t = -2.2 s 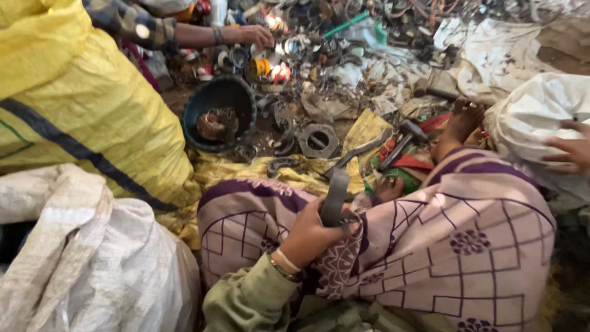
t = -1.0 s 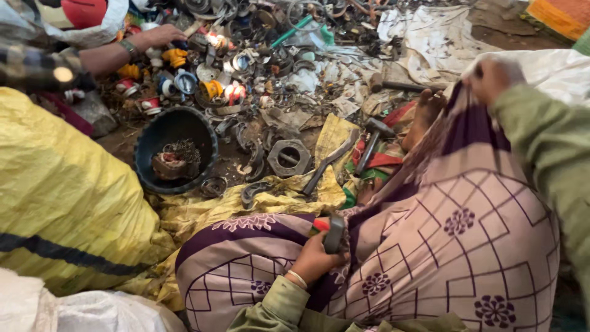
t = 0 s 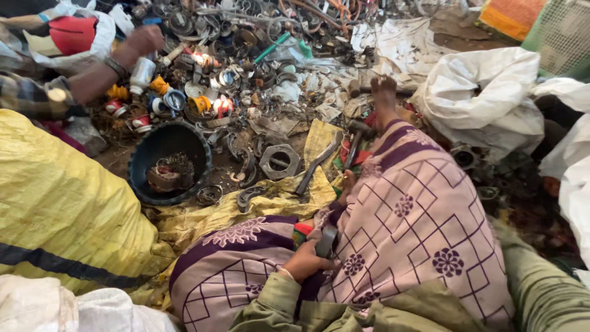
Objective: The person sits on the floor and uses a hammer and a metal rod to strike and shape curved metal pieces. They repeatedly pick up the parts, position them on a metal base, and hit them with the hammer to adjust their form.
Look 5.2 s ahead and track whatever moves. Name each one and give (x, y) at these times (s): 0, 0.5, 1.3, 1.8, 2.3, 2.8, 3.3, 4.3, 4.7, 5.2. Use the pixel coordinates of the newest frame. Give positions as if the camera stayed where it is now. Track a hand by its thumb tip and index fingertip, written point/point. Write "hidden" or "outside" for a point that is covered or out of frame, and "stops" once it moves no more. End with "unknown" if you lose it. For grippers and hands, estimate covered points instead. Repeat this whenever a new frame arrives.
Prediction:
curved metal brake shoe: (325, 242) (298, 206) (314, 215) (327, 218) (321, 218) (323, 218) (320, 218) (319, 213) (313, 212) (316, 217)
steel-handled hammer: (355, 143) (355, 143) (355, 143) (355, 143) (356, 143) (357, 137) (364, 147) hidden hidden (366, 160)
left hand: (337, 263)/(336, 243) (309, 223)/(307, 218) (324, 224)/(324, 225) (332, 224)/(336, 227) (330, 223)/(332, 227) (333, 223)/(335, 229) (329, 223)/(332, 227) (329, 219)/(330, 222) (324, 217)/(324, 224) (327, 224)/(327, 229)
right hand: (437, 183)/(447, 189) (404, 120)/(415, 111) (430, 131)/(440, 129) (442, 167)/(449, 169) (351, 157)/(354, 152) (342, 146)/(346, 150) (343, 157)/(346, 163) (341, 157)/(357, 158) (356, 163)/(359, 146) (347, 177)/(354, 167)

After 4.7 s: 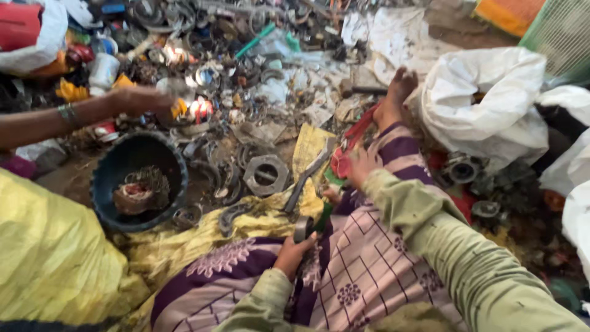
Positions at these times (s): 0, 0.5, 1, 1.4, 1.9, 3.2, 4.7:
curved metal brake shoe: (302, 229) (306, 234) (257, 196) (262, 185) (267, 185) (278, 189) (241, 166)
long curved metal blade with rod handle: (309, 173) (309, 173) (309, 173) (309, 173) (313, 174) (288, 181) (305, 179)
left hand: (314, 235)/(314, 241) (317, 242)/(317, 246) (274, 200)/(262, 205) (265, 188)/(250, 180) (268, 194)/(256, 183) (267, 196)/(267, 184) (250, 179)/(240, 178)
right hand: (347, 172)/(351, 153) (337, 185)/(345, 174) (319, 191)/(320, 185) (305, 221)/(307, 224) (304, 213)/(310, 217) (317, 219)/(327, 226) (314, 275)/(297, 251)

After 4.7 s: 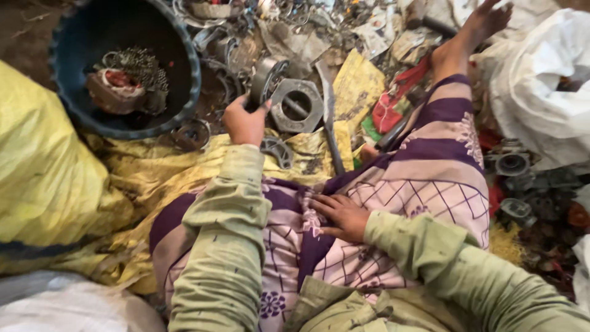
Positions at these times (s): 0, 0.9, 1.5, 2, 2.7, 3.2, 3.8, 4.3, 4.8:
curved metal brake shoe: (263, 81) (291, 105) (298, 112) (295, 100) (300, 112) (287, 114) (282, 115) (287, 121) (289, 117)
long curved metal blade with rod handle: (329, 120) (329, 120) (330, 115) (333, 121) (338, 107) (314, 109) (317, 126) (315, 128) (386, 69)
left hand: (269, 102)/(257, 96) (289, 121)/(278, 107) (290, 124)/(282, 110) (290, 117)/(279, 104) (285, 125)/(285, 108) (274, 129)/(280, 113) (273, 128)/(273, 112) (267, 130)/(271, 111) (275, 130)/(275, 112)
right hand: (318, 227)/(305, 198) (349, 139)/(352, 135) (337, 160)/(343, 147) (346, 160)/(345, 159) (348, 144)/(349, 156) (322, 159)/(331, 168) (322, 160)/(332, 160) (325, 148)/(329, 155) (352, 137)/(351, 141)

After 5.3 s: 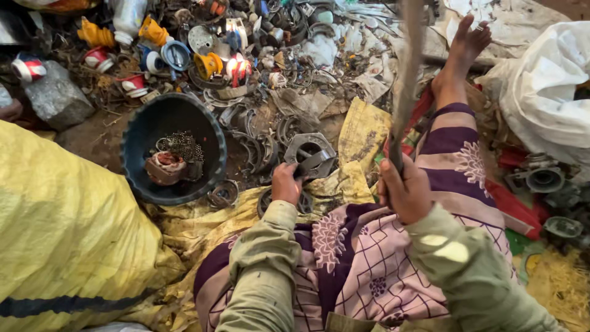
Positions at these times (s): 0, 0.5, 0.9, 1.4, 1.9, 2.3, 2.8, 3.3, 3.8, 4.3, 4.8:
curved metal brake shoe: (312, 165) (308, 170) (274, 165) (257, 191) (272, 181) (269, 184) (259, 188) (248, 170) (333, 191) (351, 196) (340, 202)
long curved metal blade with rod handle: (406, 88) (351, 154) (353, 190) (348, 195) stops
left hand: (302, 178)/(297, 164) (294, 178)/(295, 163) (285, 171)/(273, 163) (269, 198)/(270, 193) (276, 195)/(277, 190) (276, 200)/(274, 195) (260, 202)/(263, 199) (249, 183)/(250, 183) (326, 215)/(321, 196) (350, 229)/(341, 208) (342, 220)/(332, 207)
right hand: (384, 171)/(381, 181) (357, 195)/(363, 204) (351, 207)/(354, 187) (373, 204)/(376, 184) (410, 197)/(418, 181) (405, 201)/(413, 184) (375, 214)/(379, 200) (511, 199)/(474, 154) (358, 198)/(348, 191) (352, 218)/(344, 193) (346, 229)/(350, 191)

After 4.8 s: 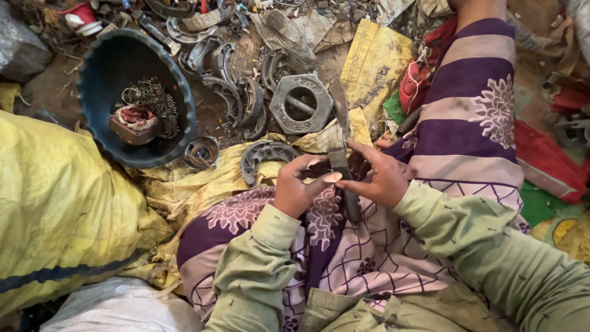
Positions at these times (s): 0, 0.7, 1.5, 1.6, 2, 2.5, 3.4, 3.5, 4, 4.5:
left hand: (337, 177)/(328, 161) (326, 169)/(329, 160) (332, 168)/(327, 164) (332, 168)/(328, 165) (333, 171)/(327, 168) (318, 160)/(313, 153) (325, 172)/(324, 164) stops

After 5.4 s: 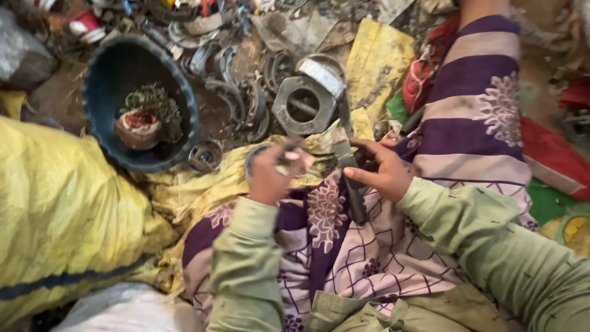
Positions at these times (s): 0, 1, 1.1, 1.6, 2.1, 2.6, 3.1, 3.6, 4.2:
curved metal brake shoe: (344, 152) (285, 123) (279, 121) (281, 107) (314, 126) (309, 144) stops
ring-shaped pair of brake shoes: (320, 77) (320, 77) (320, 77) (356, 62) (361, 171) (354, 194) (360, 200) (358, 200) (352, 196)
left hand: (302, 159)/(295, 141) (294, 124)/(290, 115) (289, 118)/(284, 109) (295, 108)/(289, 99) (306, 134)/(317, 133) (333, 172)/(339, 169) (343, 182)/(348, 174) (341, 180)/(346, 170) (341, 171)/(334, 175)
right hand: (350, 172)/(349, 144) (346, 93)/(365, 56) (334, 73)/(355, 37) (382, 60)/(375, 52) (398, 163)/(371, 161) (377, 165)/(364, 152) (374, 162)/(364, 171) (378, 161)/(370, 174) (359, 170)/(362, 168)

